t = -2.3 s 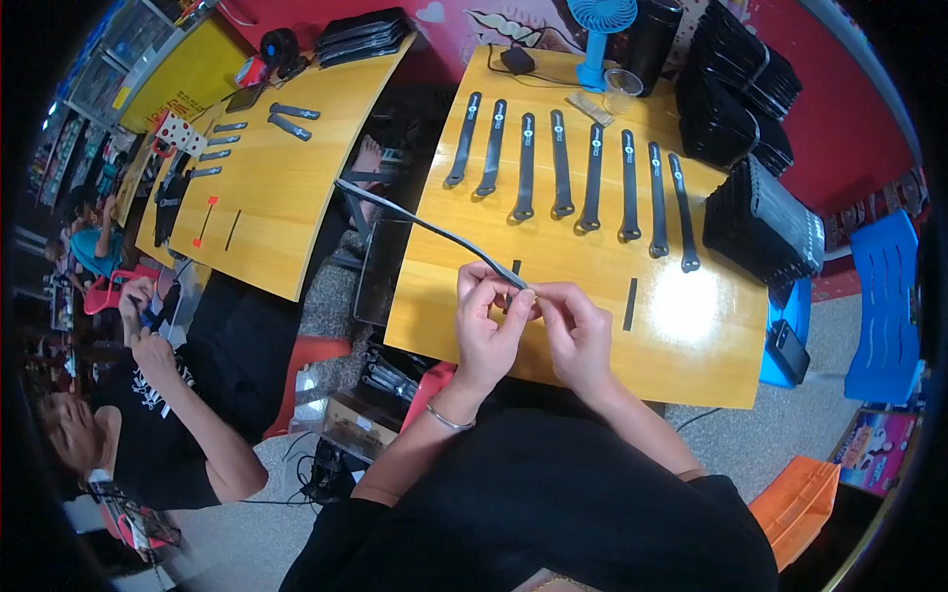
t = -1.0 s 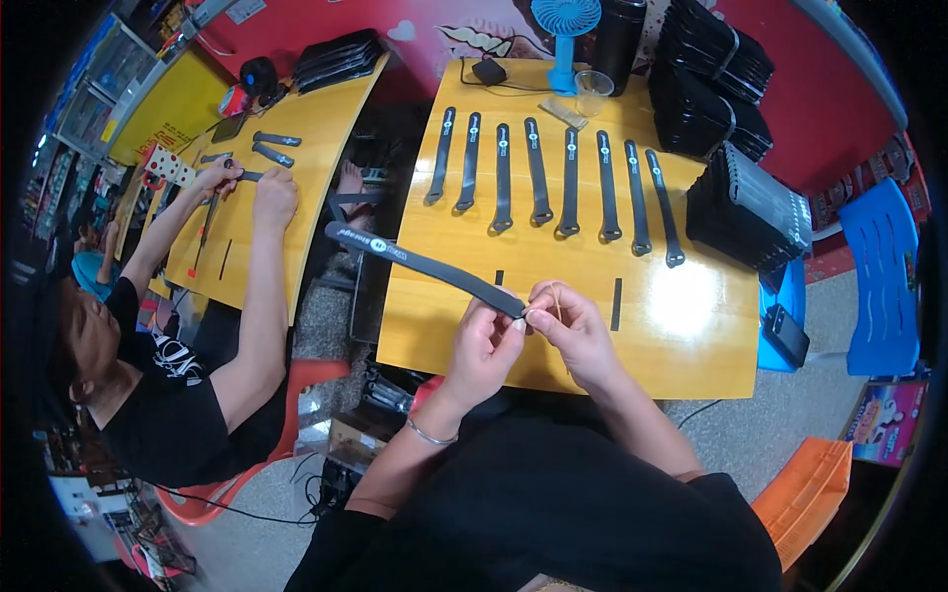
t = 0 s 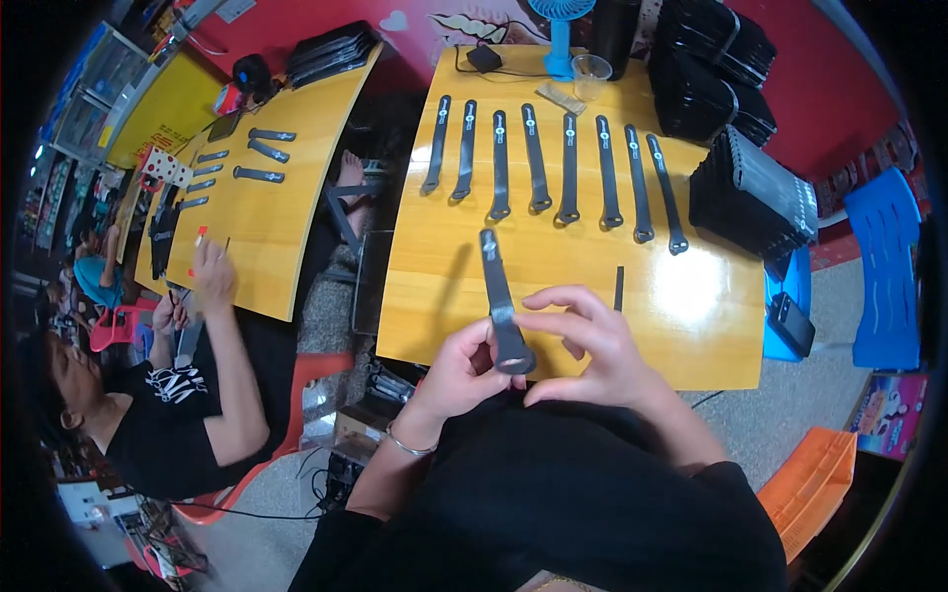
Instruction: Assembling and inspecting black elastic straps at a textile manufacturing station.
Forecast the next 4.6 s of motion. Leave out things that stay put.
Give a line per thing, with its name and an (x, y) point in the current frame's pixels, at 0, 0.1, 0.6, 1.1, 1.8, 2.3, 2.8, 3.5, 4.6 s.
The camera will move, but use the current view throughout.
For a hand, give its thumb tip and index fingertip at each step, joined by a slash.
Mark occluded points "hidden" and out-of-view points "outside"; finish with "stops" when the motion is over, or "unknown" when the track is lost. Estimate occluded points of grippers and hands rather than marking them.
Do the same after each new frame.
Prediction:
black logo strap: (501, 303) (503, 316) (468, 282) (597, 328) (561, 328) (543, 336) (581, 260) (541, 156) (557, 312)
black logo strap: hidden hidden hidden (575, 309) hidden hidden (533, 330) (295, 326) (448, 235)
thin gold twist tie: hidden hidden (504, 381) (623, 311) (704, 252) (722, 265) stops
left hand: (523, 362)/(518, 346) (522, 365)/(521, 346) (502, 337)/(499, 287) (540, 366)/(561, 360) (540, 358)/(559, 355) (535, 331)/(554, 323) (518, 336)/(538, 338) (301, 357)/(325, 366) (507, 318)/(520, 314)
right hand: (531, 387)/(526, 316) (525, 374)/(515, 331) (512, 373)/(502, 359) (646, 296)/(634, 290) (708, 257)/(707, 237) (554, 352)/(547, 308) (571, 279)/(542, 279) (516, 185)/(494, 171) (630, 299)/(629, 301)

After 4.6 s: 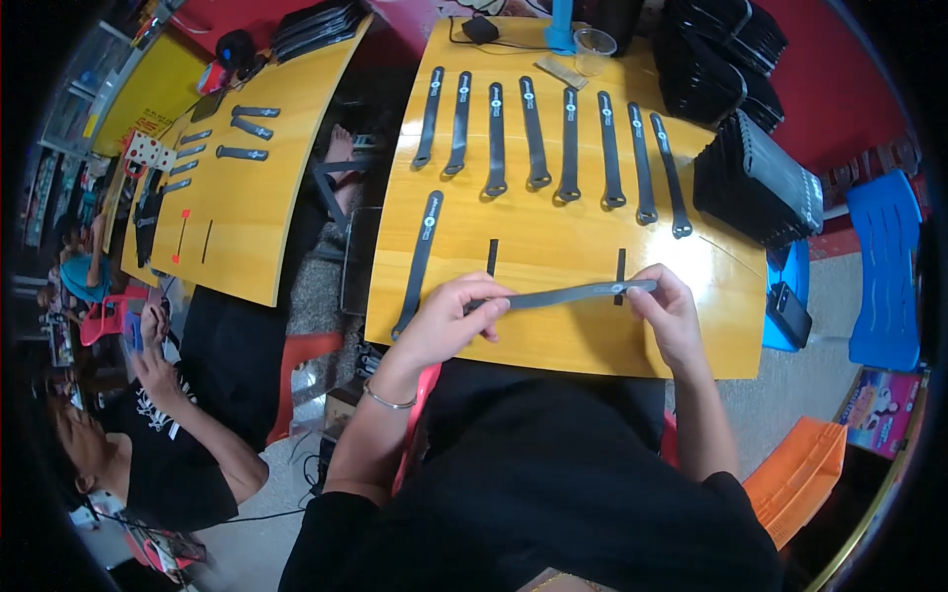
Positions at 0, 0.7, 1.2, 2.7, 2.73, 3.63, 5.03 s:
black logo strap: (560, 296) (557, 245) (558, 246) (557, 245) (557, 245) (556, 248) (549, 244)
left hand: (507, 301)/(520, 296) (490, 229)/(489, 215) (493, 233)/(488, 222) (492, 228)/(488, 222) (492, 228)/(487, 222) (492, 231)/(487, 223) (530, 277)/(526, 237)
right hand: (636, 284)/(634, 286) (642, 253)/(639, 244) (639, 249)/(643, 246) (636, 250)/(640, 247) (636, 250)/(640, 247) (636, 253)/(640, 250) (598, 288)/(612, 254)

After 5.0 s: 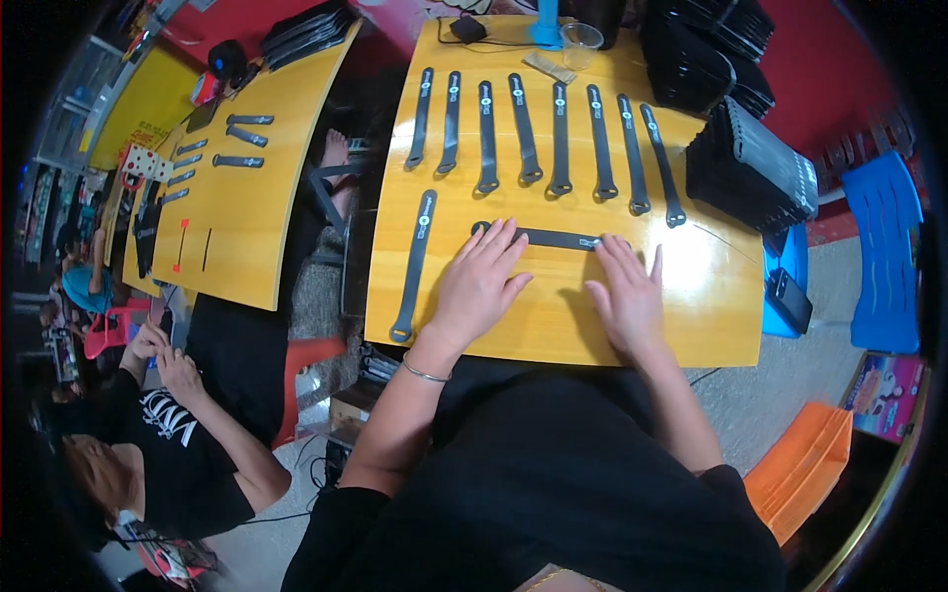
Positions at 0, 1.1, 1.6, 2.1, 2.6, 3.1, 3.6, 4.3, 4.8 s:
black logo strap: (415, 265) (408, 320) (551, 259) (556, 253) stops
left hand: (526, 272)/(521, 233) (371, 325)/(371, 313) (478, 255)/(482, 247) (477, 237)/(475, 230) stops
right hand: (594, 281)/(607, 247) (457, 315)/(449, 298) (640, 276)/(631, 264) (642, 264)/(642, 256) (639, 255)/(645, 247) (640, 253)/(650, 249) stops

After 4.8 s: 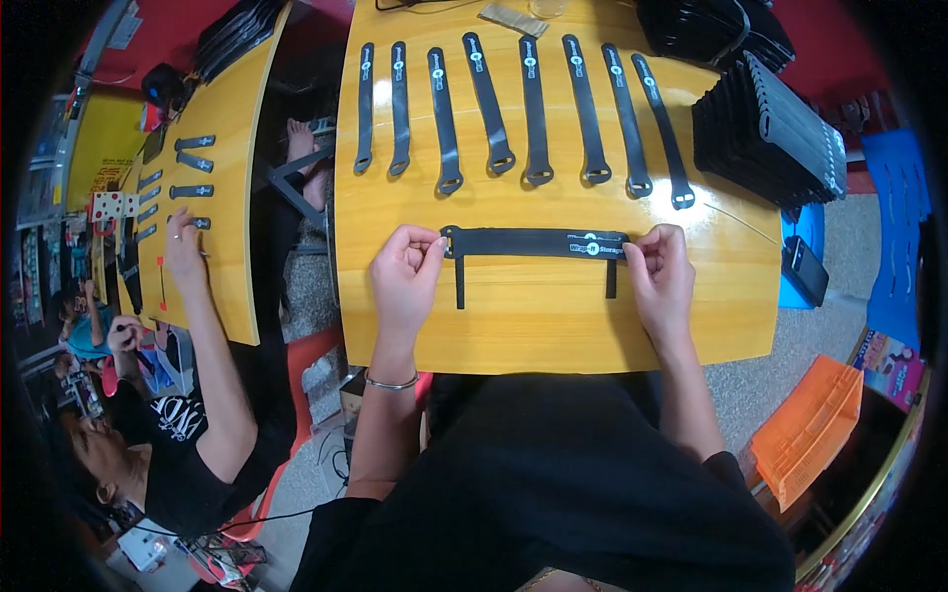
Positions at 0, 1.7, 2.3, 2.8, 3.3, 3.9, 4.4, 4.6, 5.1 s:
black logo strap: (364, 108) (364, 108) (364, 108) (364, 108) (364, 108) (349, 121) (308, 228) (519, 297) (541, 269)
right hand: (633, 240)/(652, 238) (629, 240)/(647, 239) (632, 241)/(648, 236) (632, 259)/(630, 239) (595, 277)/(594, 251) (611, 269)/(616, 246) (502, 339)/(484, 270) (490, 333)/(466, 263) (627, 265)/(629, 257)

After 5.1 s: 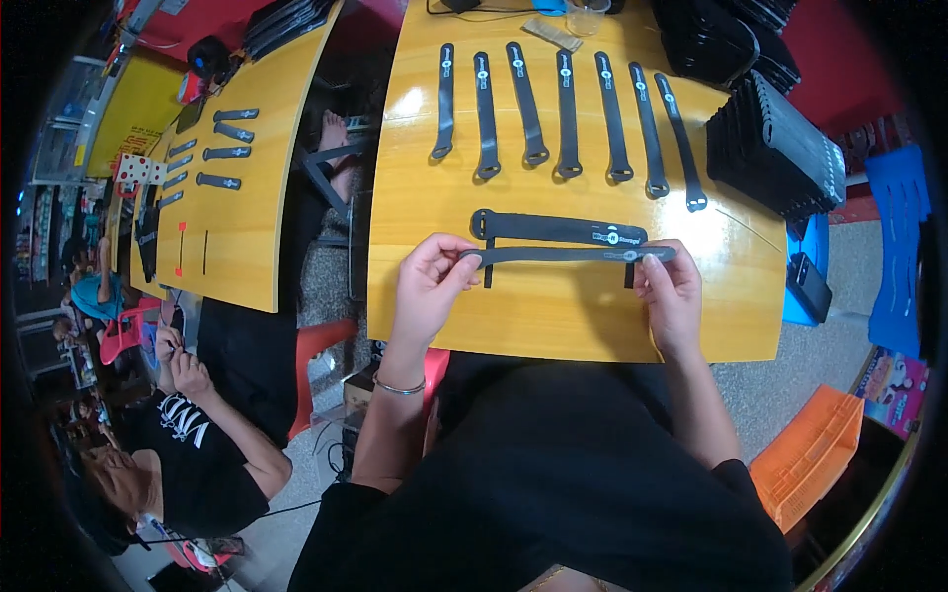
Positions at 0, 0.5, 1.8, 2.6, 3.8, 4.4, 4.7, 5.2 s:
left hand: (476, 255)/(476, 245) (478, 245)/(479, 234) (479, 228)/(477, 221) stops

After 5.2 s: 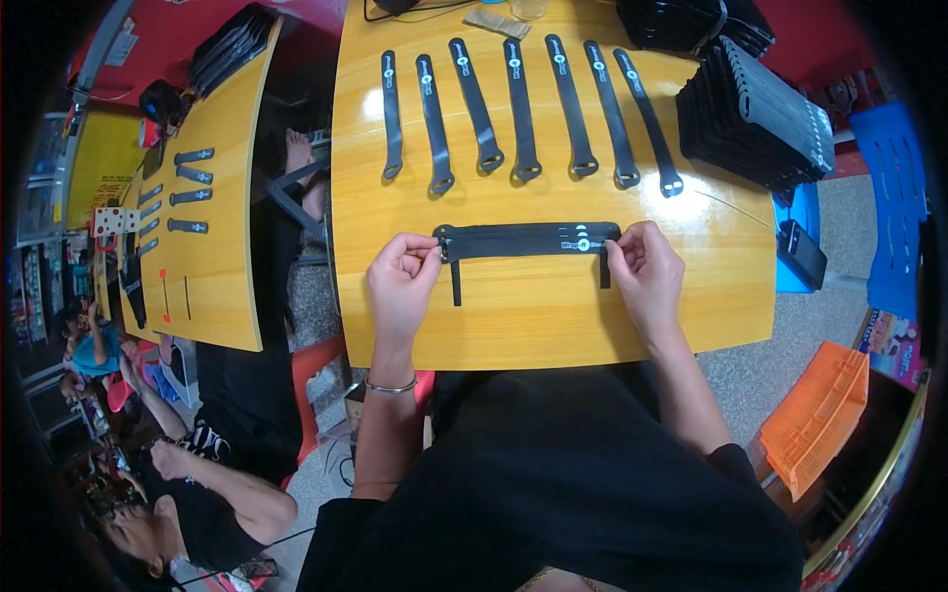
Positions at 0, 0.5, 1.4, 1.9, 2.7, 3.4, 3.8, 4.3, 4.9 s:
black logo strap: (393, 117) (393, 117) (381, 116) (382, 111) (572, 301) (531, 266) (527, 256) stops
left hand: (442, 247)/(439, 242) (442, 249)/(438, 244) (370, 162)/(335, 152) (372, 142)/(347, 136) (484, 308)/(502, 300) (444, 266)/(440, 260) (441, 252)/(438, 247) stops
right hand: (615, 240)/(630, 241) (617, 241)/(631, 241) (632, 236)/(632, 230) (630, 238)/(632, 231) (609, 288)/(603, 261) (631, 253)/(631, 245) (626, 248)/(628, 242) (624, 244)/(628, 237) (619, 245)/(632, 242)

